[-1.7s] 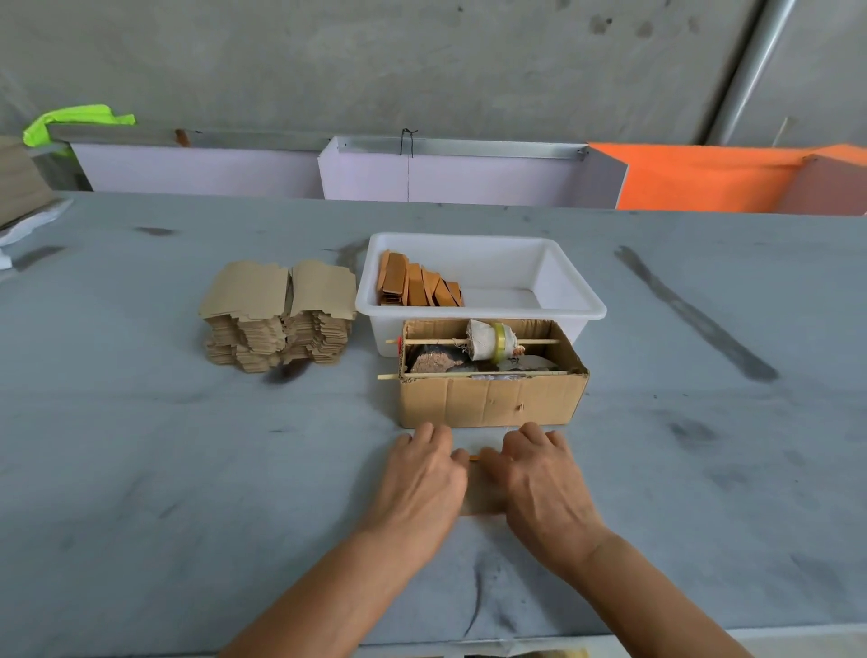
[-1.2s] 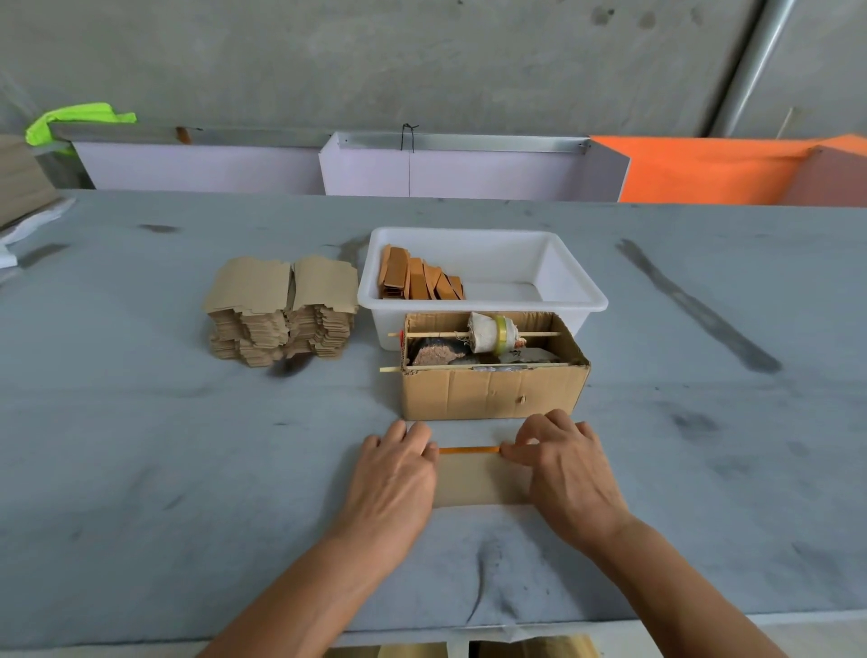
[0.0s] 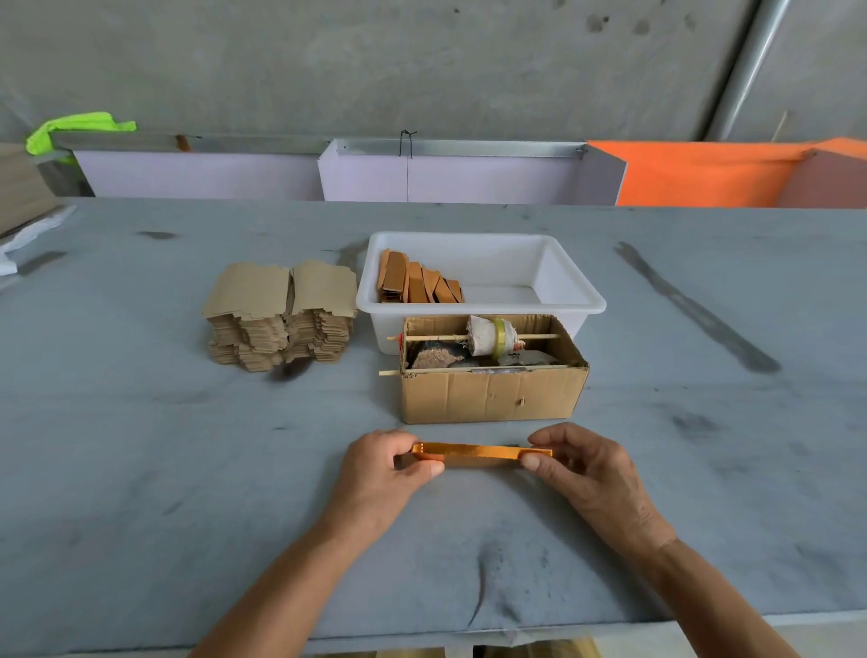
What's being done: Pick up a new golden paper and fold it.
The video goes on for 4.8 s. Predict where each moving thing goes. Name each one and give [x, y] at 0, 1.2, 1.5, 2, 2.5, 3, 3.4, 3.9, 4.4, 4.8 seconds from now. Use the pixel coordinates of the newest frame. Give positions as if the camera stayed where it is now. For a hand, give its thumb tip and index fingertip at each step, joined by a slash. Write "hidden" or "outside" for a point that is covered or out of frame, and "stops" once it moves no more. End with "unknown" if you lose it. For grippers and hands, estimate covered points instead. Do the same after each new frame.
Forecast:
golden paper box blank: [481, 454] [478, 433] [475, 433] [475, 421] [475, 420] [480, 423] [478, 425] [469, 423] [488, 432] [489, 440]
left hand: [440, 460]/[431, 463] [442, 428]/[445, 422] [454, 441]/[446, 434] [451, 428]/[439, 409] [454, 429]/[437, 404] [464, 439]/[425, 394] [469, 440]/[442, 417] [421, 414]/[433, 427] [449, 441]/[453, 425] [472, 463]/[462, 417]
right hand: [524, 462]/[526, 452] [524, 438]/[528, 436] [523, 436]/[530, 434] [517, 439]/[521, 437] [510, 439]/[536, 406] [502, 446]/[517, 415] [498, 453]/[508, 433] [503, 449]/[513, 447] [529, 435]/[541, 409] [518, 469]/[538, 447]

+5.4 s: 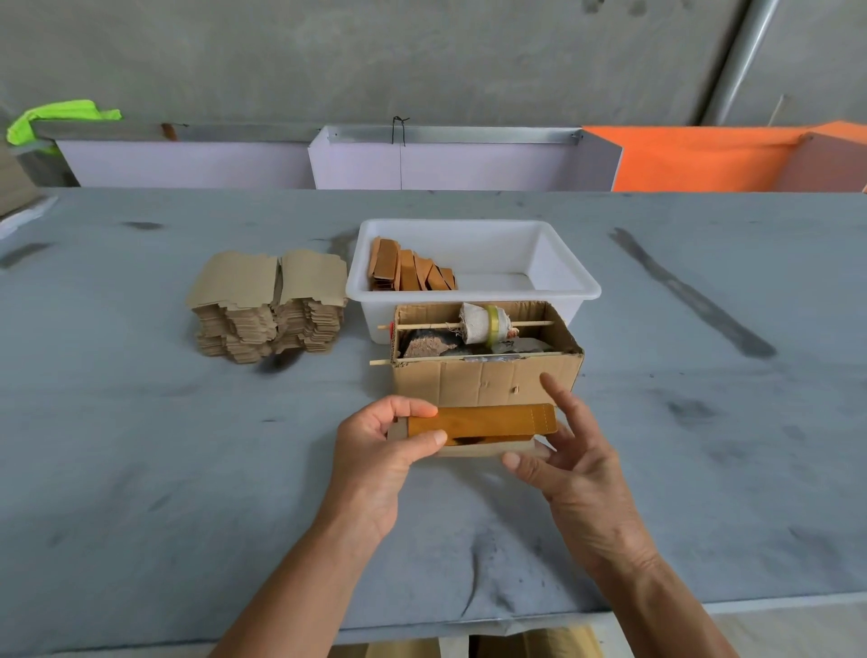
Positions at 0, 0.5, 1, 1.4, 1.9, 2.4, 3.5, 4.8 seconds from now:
golden paper box blank: [477, 427] [488, 426] [488, 423] [490, 421] [484, 425] [479, 422] [451, 385] [459, 379]
left hand: [446, 440]/[439, 411] [453, 439]/[443, 419] [442, 435]/[449, 422] [462, 441]/[435, 387] [464, 432]/[455, 424] [476, 433]/[463, 437] [450, 390]/[435, 391] [460, 387]/[444, 389]
right hand: [502, 463]/[534, 375] [502, 450]/[509, 408] [500, 446]/[503, 429] [508, 432]/[513, 421] [502, 438]/[504, 431] [478, 442]/[489, 432] [499, 338]/[518, 341] [490, 332]/[507, 319]

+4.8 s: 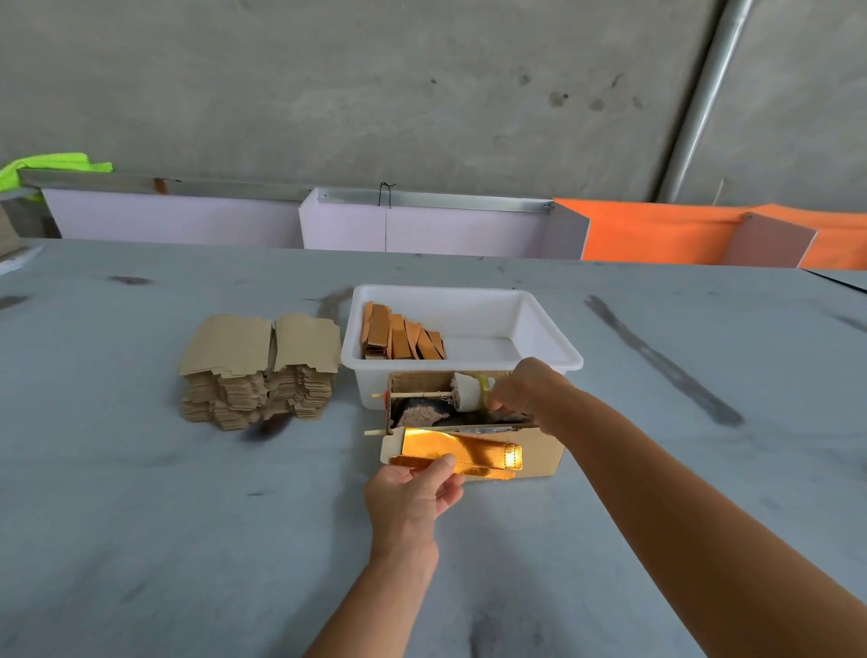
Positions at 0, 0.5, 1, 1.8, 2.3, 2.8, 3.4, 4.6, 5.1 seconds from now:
golden paper box blank: [454, 452] [455, 453] [456, 454] [455, 455] [457, 455] [456, 455] [454, 468] [446, 475] [441, 477]
left hand: [454, 460]/[439, 462] [456, 460]/[442, 461] [455, 457]/[441, 463] [455, 459]/[438, 465] [456, 459]/[442, 464] [457, 460]/[447, 458] [457, 476]/[453, 474] [449, 481]/[442, 477] [452, 482]/[443, 483]
right hand: [482, 402]/[498, 390] [500, 416]/[503, 398] [487, 410]/[499, 393] [484, 433]/[504, 425] [484, 443]/[507, 434] [486, 462]/[503, 449] [462, 495]/[473, 486] [458, 495]/[487, 485] [453, 500]/[465, 493]

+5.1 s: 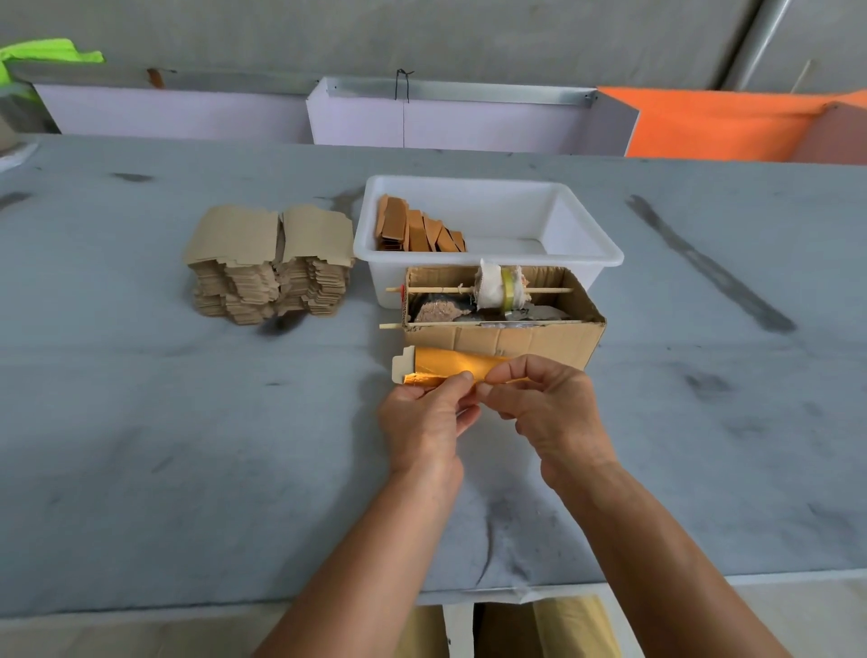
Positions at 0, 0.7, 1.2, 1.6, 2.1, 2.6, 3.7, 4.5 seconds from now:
golden paper box blank: [461, 369] [464, 369] [463, 367] [461, 371] [458, 372] [472, 360] [474, 365] [485, 372]
left hand: [472, 375]/[463, 375] [474, 377]/[465, 376] [469, 372]/[464, 368] [477, 368]/[459, 367] [475, 366]/[455, 366] [477, 353]/[460, 355] [484, 361]/[466, 365] [484, 378]/[469, 376]
right hand: [472, 391]/[486, 383] [470, 391]/[479, 378] [467, 391]/[471, 378] [467, 395]/[464, 379] [477, 390]/[489, 369] [471, 382]/[508, 373] [473, 383]/[491, 384] [483, 376]/[501, 384]

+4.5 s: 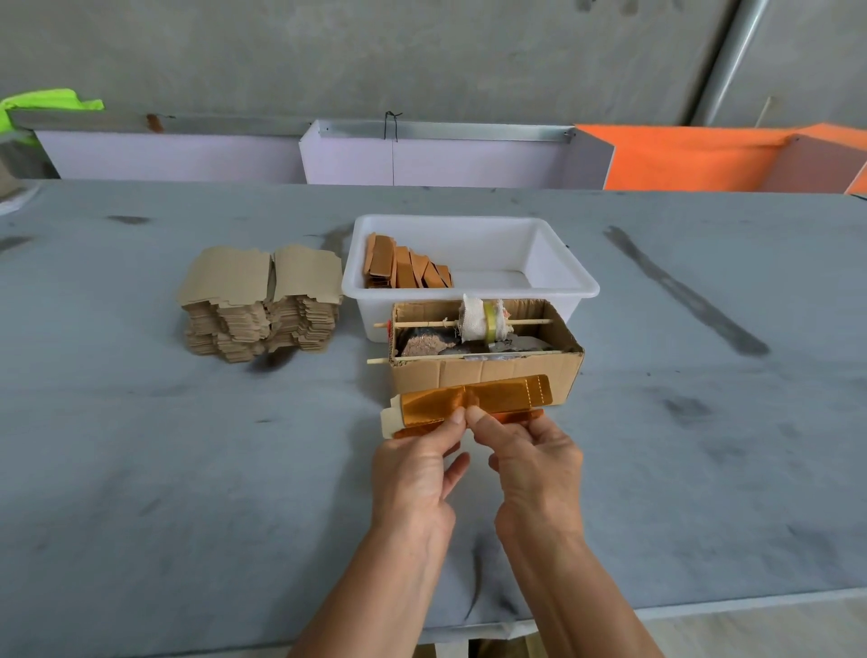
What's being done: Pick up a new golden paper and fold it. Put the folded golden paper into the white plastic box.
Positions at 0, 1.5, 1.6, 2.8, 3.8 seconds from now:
golden paper box blank: [469, 404] [477, 400] [475, 393] [465, 262] [447, 250]
left hand: [468, 411]/[454, 408] [438, 408]/[440, 412] [434, 405]/[434, 408] [410, 344]/[415, 337] [402, 292]/[411, 275]
right hand: [467, 408]/[483, 416] [470, 420]/[493, 427] [470, 411]/[497, 422] [472, 265]/[477, 257] [460, 253]/[462, 247]

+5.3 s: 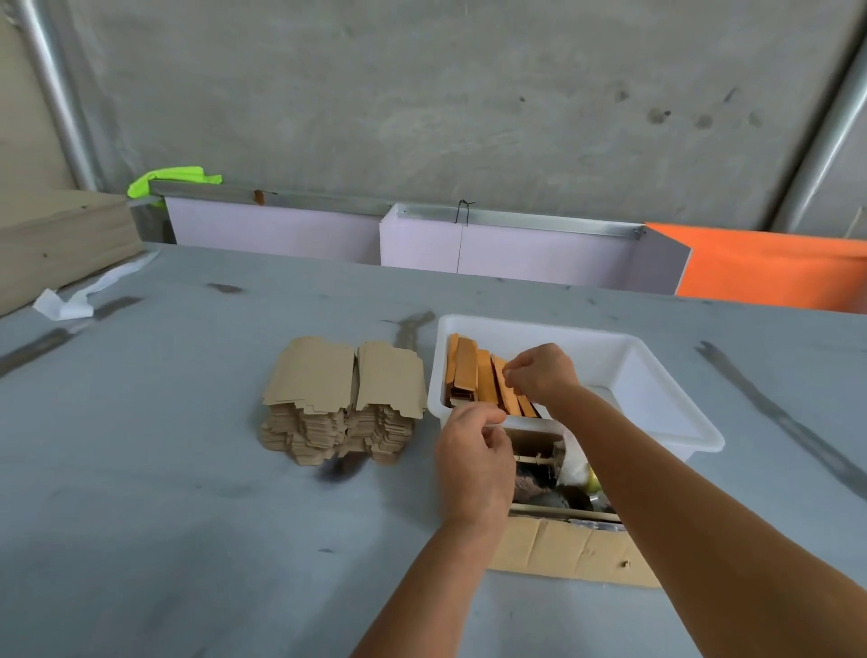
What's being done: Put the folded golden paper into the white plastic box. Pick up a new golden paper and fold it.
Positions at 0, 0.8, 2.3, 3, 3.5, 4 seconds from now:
golden paper box blank: hidden [384, 368] [523, 496] [579, 581] [577, 575] [585, 600]
left hand: [494, 423]/[507, 403] [380, 456]/[396, 426] [455, 479]/[447, 470] [516, 565]/[512, 560] [519, 577]/[505, 557] [523, 543]/[539, 544]
right hand: [511, 373]/[506, 377] [391, 395]/[396, 396] [565, 513]/[596, 556] [631, 601]/[637, 612] [621, 628]/[623, 611] [634, 620]/[646, 633]

